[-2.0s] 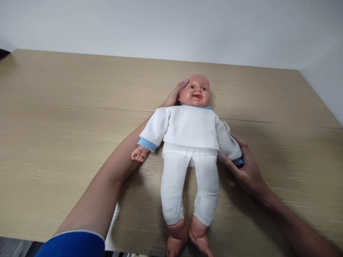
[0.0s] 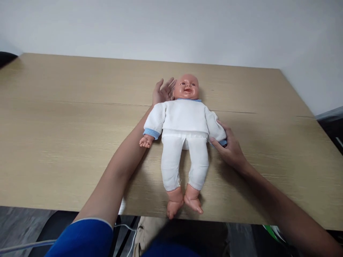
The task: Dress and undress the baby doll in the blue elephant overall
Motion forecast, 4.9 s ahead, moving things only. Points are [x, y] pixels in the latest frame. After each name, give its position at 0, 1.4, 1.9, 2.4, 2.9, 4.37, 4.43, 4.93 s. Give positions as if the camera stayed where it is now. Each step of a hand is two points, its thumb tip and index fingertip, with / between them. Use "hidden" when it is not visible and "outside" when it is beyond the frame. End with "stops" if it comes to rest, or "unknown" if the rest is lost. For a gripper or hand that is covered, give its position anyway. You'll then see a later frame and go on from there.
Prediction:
blue elephant overall: hidden hidden outside [208, 212] [211, 232] [208, 155] [207, 151] [211, 129]
left hand: [160, 78]/[171, 76] [168, 87]/[165, 85] [243, 178]/[222, 186] [196, 214]/[192, 195] outside [227, 66]/[204, 92] [228, 75]/[207, 95] [206, 130]/[200, 89]
right hand: [209, 138]/[215, 122] [212, 134]/[221, 119] [253, 202]/[269, 203] [232, 217]/[227, 213] [217, 217]/[214, 209] [193, 136]/[203, 131] [198, 128]/[208, 129] [234, 67]/[232, 94]

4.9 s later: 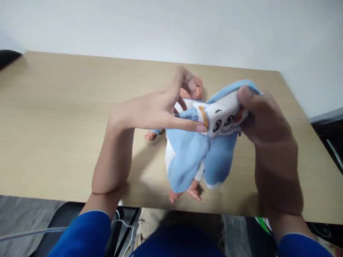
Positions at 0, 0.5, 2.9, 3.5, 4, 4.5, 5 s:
blue elephant overall: [206, 136] [207, 127] [203, 130] [204, 127] hidden [204, 198] [191, 175]
left hand: [203, 134]/[199, 97] [208, 115]/[214, 105] [187, 120]/[184, 124] [183, 136]/[186, 114] [224, 231]/[221, 153] [184, 188]/[181, 172] [177, 173]/[173, 166]

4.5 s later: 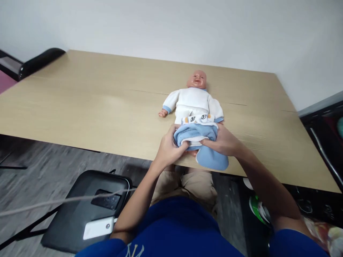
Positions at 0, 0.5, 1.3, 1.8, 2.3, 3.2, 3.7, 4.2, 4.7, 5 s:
blue elephant overall: [199, 137] [192, 139] [190, 133] [184, 140] [183, 141] [186, 142] [191, 131] [199, 134] [197, 134] [200, 132]
left hand: [187, 141]/[185, 132] [181, 140]/[178, 136] [180, 132]/[176, 130] [176, 144]/[173, 140] [174, 142]/[176, 137] [176, 140]/[176, 134] [178, 131]/[179, 125] [199, 126]/[195, 117] [204, 127]/[202, 118] [203, 126]/[207, 116]
right hand: [198, 140]/[192, 131] [191, 137]/[190, 131] [187, 131]/[187, 128] [185, 140]/[186, 134] [182, 143]/[184, 142] [187, 142]/[186, 136] [191, 134]/[195, 127] [205, 127]/[211, 125] [206, 135]/[198, 128] [209, 128]/[214, 125]

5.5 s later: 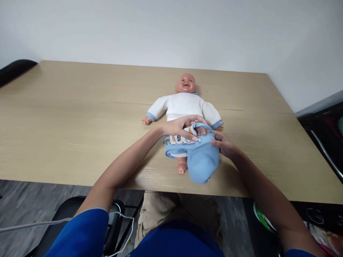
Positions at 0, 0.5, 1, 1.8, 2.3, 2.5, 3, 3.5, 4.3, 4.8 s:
blue elephant overall: [195, 150] [194, 148] [197, 148] [195, 145] [197, 142] [197, 140] [198, 151] [198, 158] [202, 157] [199, 145]
left hand: [198, 144]/[205, 129] [200, 141]/[200, 141] [197, 153]/[197, 149] [185, 154]/[192, 147] [193, 147]/[193, 145] [196, 143]/[190, 144] [196, 157]/[202, 154] [191, 157]/[197, 146] [201, 156]/[205, 141] [195, 153]/[197, 147]
right hand: [208, 142]/[203, 139] [204, 158]/[206, 153] [207, 138]/[203, 139] [208, 156]/[197, 148] [208, 159]/[193, 144] [199, 146]/[197, 131] [194, 163]/[196, 160] [201, 165]/[204, 164] [213, 159]/[210, 153] [208, 151]/[209, 147]

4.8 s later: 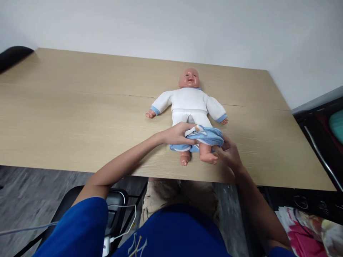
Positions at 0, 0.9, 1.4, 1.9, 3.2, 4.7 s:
blue elephant overall: [202, 137] [191, 131] [188, 132] [186, 131] [187, 126] [185, 125]
left hand: [199, 144]/[200, 139] [180, 123]/[177, 123] [176, 119]/[173, 121] [175, 115]/[173, 114] [170, 111]/[169, 112] [167, 101]/[166, 108]
right hand: [209, 143]/[210, 139] [207, 125]/[204, 120] [202, 128]/[198, 121] [202, 126]/[203, 125] [204, 113]/[202, 114] [204, 111]/[202, 109]

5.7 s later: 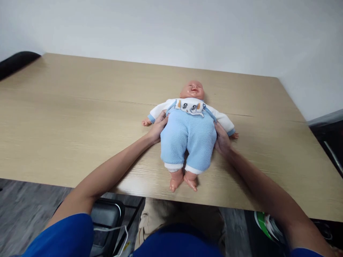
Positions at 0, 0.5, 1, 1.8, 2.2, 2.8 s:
left hand: [174, 114]/[171, 114] [175, 117]/[170, 119] [171, 114]/[171, 118] [171, 110]/[169, 115] [167, 108]/[168, 112] [166, 109]/[167, 112]
right hand: [210, 122]/[209, 120] [210, 121]/[207, 121] [214, 120]/[210, 118] [211, 119]/[215, 127] [200, 99]/[203, 97] [167, 112]/[160, 109]

